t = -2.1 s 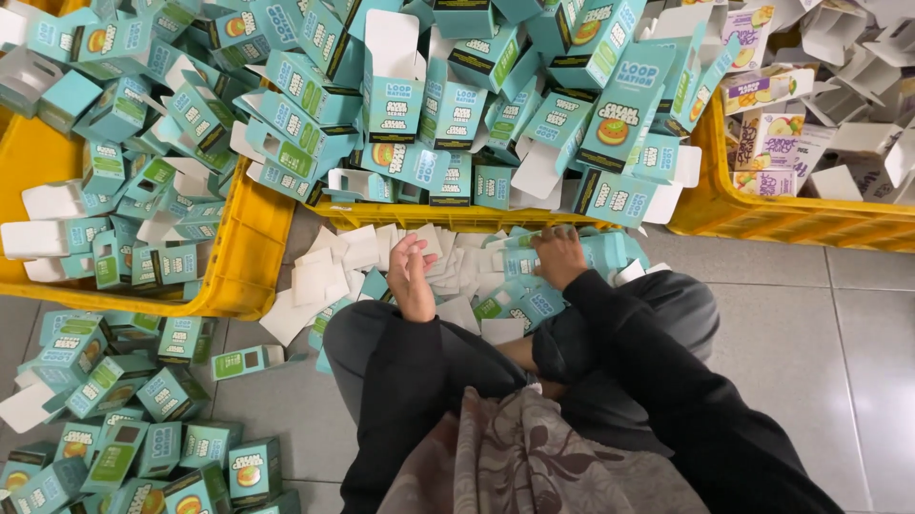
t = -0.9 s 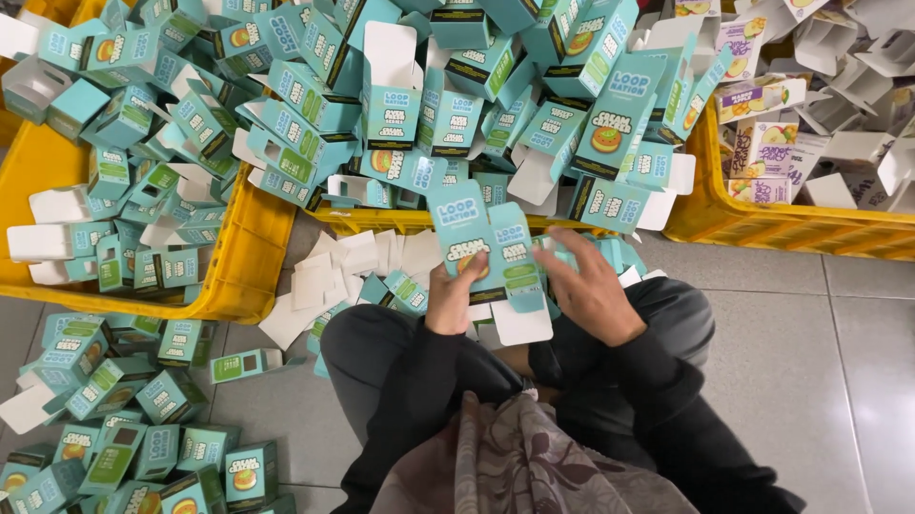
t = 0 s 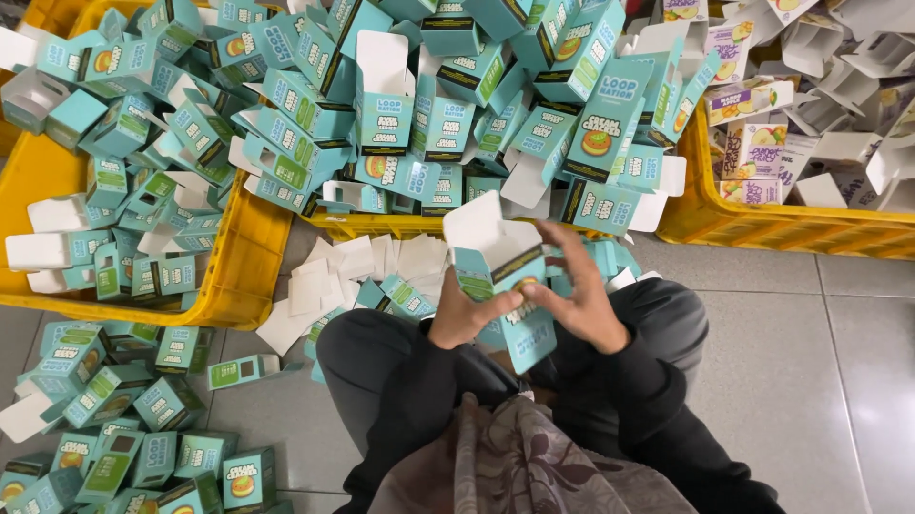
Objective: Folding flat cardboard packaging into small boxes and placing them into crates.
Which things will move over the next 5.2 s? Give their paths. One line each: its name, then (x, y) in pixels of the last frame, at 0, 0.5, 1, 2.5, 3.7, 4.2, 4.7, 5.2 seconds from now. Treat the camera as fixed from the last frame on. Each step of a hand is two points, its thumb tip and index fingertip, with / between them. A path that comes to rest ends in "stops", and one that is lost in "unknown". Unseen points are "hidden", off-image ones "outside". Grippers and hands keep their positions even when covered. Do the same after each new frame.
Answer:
teal cream cracker box: (506, 283) (518, 283) (512, 306) (525, 294) (509, 272) (603, 119) (592, 81) (579, 40)
left hand: (535, 286)/(501, 279) (516, 278)/(483, 224) (499, 279)/(499, 242) (544, 329)/(466, 240) (510, 310)/(494, 283) (477, 293)/(440, 246) (465, 282)/(450, 260) (462, 277)/(445, 258)
right hand: (523, 288)/(536, 225) (541, 265)/(535, 225) (530, 274)/(557, 255) (543, 264)/(531, 241) (543, 296)/(562, 265) (587, 182)/(638, 154) (595, 74)/(578, 6) (523, 286)/(525, 256)

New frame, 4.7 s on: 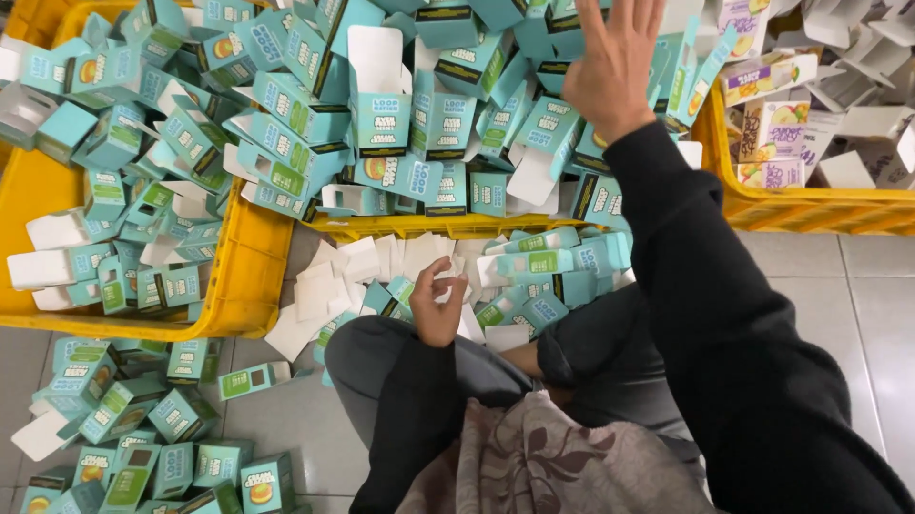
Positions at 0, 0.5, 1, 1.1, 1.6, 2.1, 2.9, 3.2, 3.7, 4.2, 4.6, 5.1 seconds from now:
teal cream cracker box: (585, 63) (572, 22) stops
teal cream cracker box: (532, 263) (518, 264) (505, 279) (497, 290) (487, 276) (550, 263) (535, 295) (526, 293) (528, 344) (525, 315) (518, 308) (511, 308)
left hand: (465, 281)/(449, 260) (462, 275)/(444, 257) (511, 307)/(489, 259) (518, 320)/(493, 261) (454, 245)/(484, 243) (551, 316)/(486, 238) (555, 325)/(487, 252) (538, 308)/(490, 247) (520, 320)/(518, 287) (567, 350)/(467, 265) (546, 334)/(476, 253) (548, 326)/(468, 253)
right hand: (591, 59)/outside (526, 279)/(527, 248) (540, 263)/(541, 246) (528, 273)/(526, 258) (534, 276)/(515, 250) (523, 278)/(560, 244) (573, 284)/(569, 246) (548, 291)/(553, 235) (552, 312)/(564, 263) (536, 280)/(535, 263) (534, 285)/(531, 270) (528, 303)/(514, 274)

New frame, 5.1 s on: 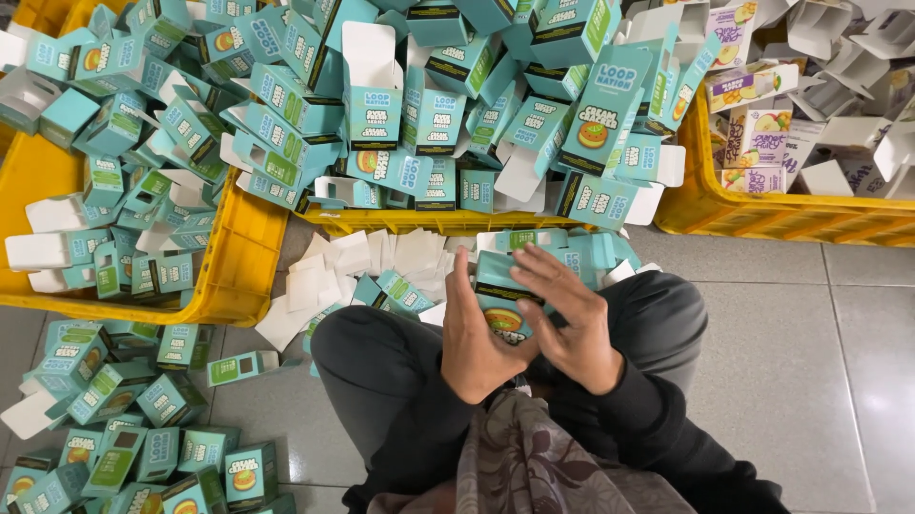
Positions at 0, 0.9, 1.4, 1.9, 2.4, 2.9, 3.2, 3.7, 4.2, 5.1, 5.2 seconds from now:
teal cream cracker box: (505, 300) (512, 301) (553, 216) outside (643, 4) (651, 13) stops
teal cream cracker box: hidden hidden (545, 264) (545, 264) (545, 264) (545, 264) (538, 269) (536, 250) (485, 265) (509, 277) (547, 246)
left hand: (541, 322)/(465, 246) (531, 332)/(476, 244) (495, 319)/(432, 240) (440, 273)/(418, 250) (438, 273)/(419, 249) (438, 264)/(420, 245) (438, 264)/(419, 244) (440, 269)/(414, 249) (499, 315)/(511, 248) (471, 246)/(509, 266) (466, 264)/(504, 289)
right hand: (522, 297)/(509, 268) (521, 304)/(508, 267) (586, 249)/(602, 201) (698, 38)/outside (667, 42)/(656, 26) (553, 274)/(539, 252) (557, 301)/(549, 239) (565, 256)/(565, 256) (543, 295)/(521, 291) (532, 292)/(537, 259) (553, 278)/(577, 231)

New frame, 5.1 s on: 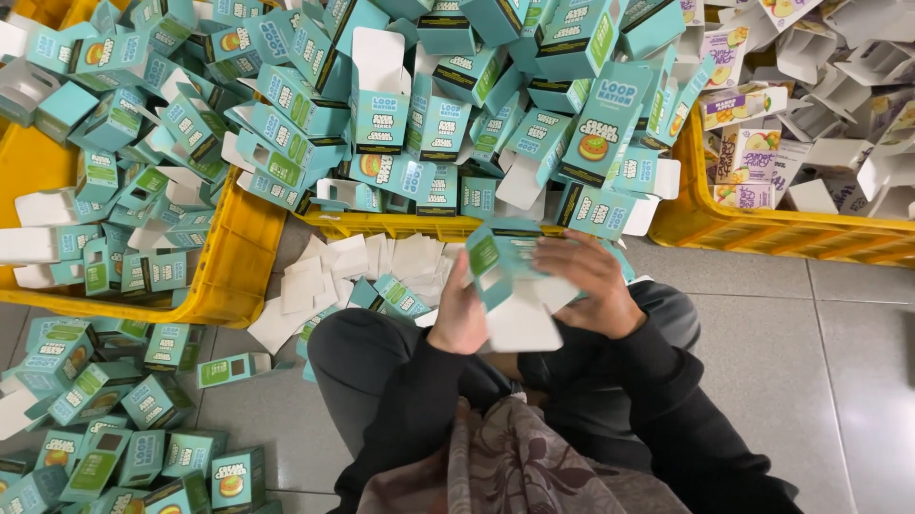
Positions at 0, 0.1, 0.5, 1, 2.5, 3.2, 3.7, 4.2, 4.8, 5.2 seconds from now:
teal cream cracker box: (515, 278) (553, 249) (535, 253) (542, 257) (532, 317) (526, 285) (526, 289) (522, 291) (516, 288) (518, 262)
left hand: (471, 250)/(508, 270) (466, 268)/(503, 294) (511, 278)/(502, 240) (460, 261)/(506, 233) (503, 285)/(510, 258) (543, 320)/(485, 235) (543, 326)/(495, 238) (536, 328)/(491, 236) (524, 330)/(486, 241) (522, 315)/(447, 244)
right hand: (531, 297)/(536, 263) (552, 283)/(576, 237) (554, 261)/(567, 214) (535, 273)/(546, 252) (550, 277)/(554, 276) (549, 251)/(539, 245) (543, 249)/(536, 239) (518, 275)/(512, 239) (525, 281)/(513, 258) (567, 282)/(572, 225)

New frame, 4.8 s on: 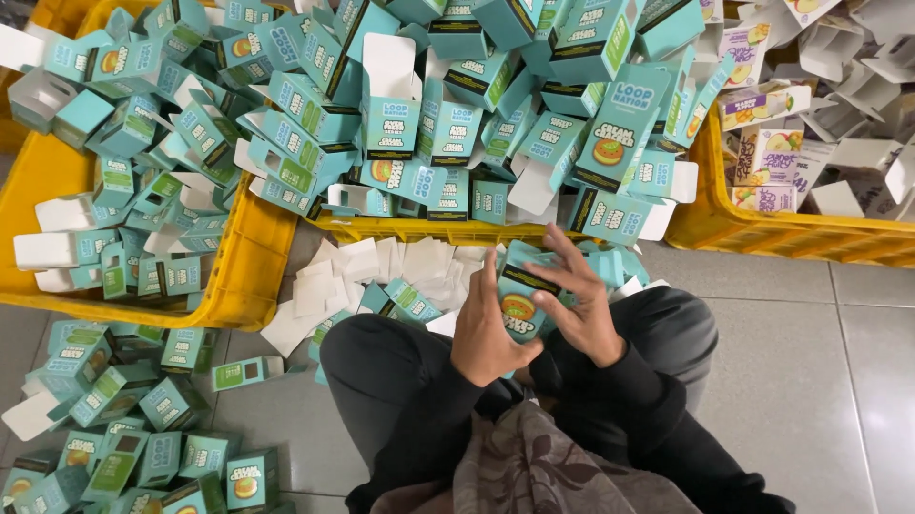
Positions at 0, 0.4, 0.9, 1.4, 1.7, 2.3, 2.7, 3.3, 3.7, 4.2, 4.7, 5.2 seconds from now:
teal cream cracker box: (525, 297) (527, 269) (414, 218) (247, 16) (277, 28) (305, 76) stops
teal cream cracker box: hidden hidden (547, 274) (547, 274) (547, 274) (525, 274) (532, 264) (513, 277) (502, 273) (554, 272) (530, 320) (537, 344)
left hand: (533, 337)/(495, 247) (531, 322)/(455, 251) (456, 247)/(405, 219) (297, 43)/(223, 6) (295, 17)/(271, 44) (359, 171)/(346, 149) (444, 260)/(420, 239) (557, 318)/(487, 235) (501, 277)/(491, 264) (531, 307)/(487, 234) (531, 306)/(510, 258) (534, 321)/(516, 290)
right hand: (534, 289)/(522, 266) (577, 289)/(582, 231) (528, 290)/(529, 257) (562, 314)/(563, 288) (566, 315)/(565, 294) (545, 288)/(539, 253) (554, 270)/(553, 257) (561, 283)/(535, 281) (568, 278)/(552, 252) (553, 299)/(561, 256) (545, 304)/(545, 274) (545, 302)/(557, 297)

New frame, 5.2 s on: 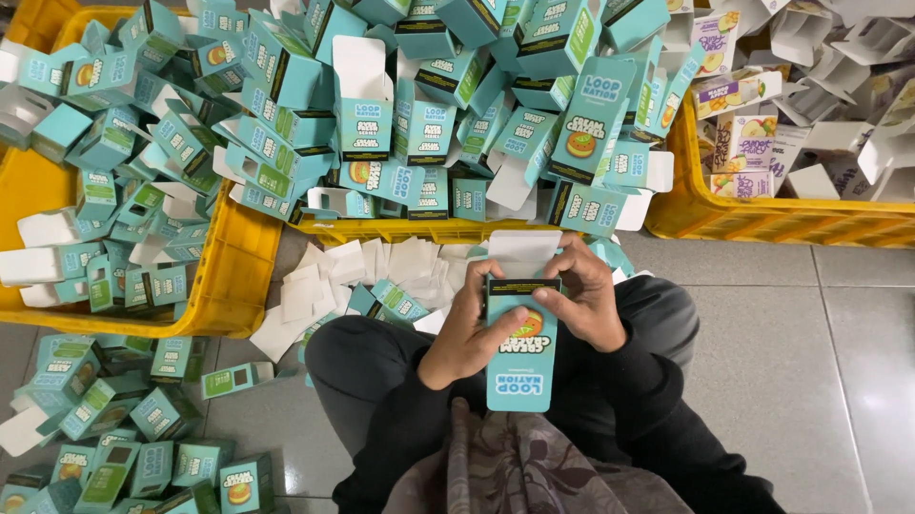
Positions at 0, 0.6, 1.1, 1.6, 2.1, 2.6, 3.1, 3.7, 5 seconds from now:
teal cream cracker box: (520, 328) (513, 301) (515, 297) (515, 296) (516, 299) (524, 307) (539, 238) (441, 185) (643, 7)
left hand: (524, 311)/(505, 281) (545, 325)/(492, 245) (547, 325)/(462, 241) (544, 324)/(447, 241) (543, 327)/(444, 240) (544, 335)/(469, 244) (521, 303)/(430, 240) (486, 206)/(432, 190) (418, 270)/(419, 258)
right hand: (535, 292)/(547, 287) (523, 283)/(560, 273) (537, 259)/(528, 249) (543, 257)/(525, 248) (522, 289)/(520, 259) (524, 301)/(516, 273) (590, 254)/(581, 226) (518, 289)/(503, 285) (656, 18)/(678, 2)

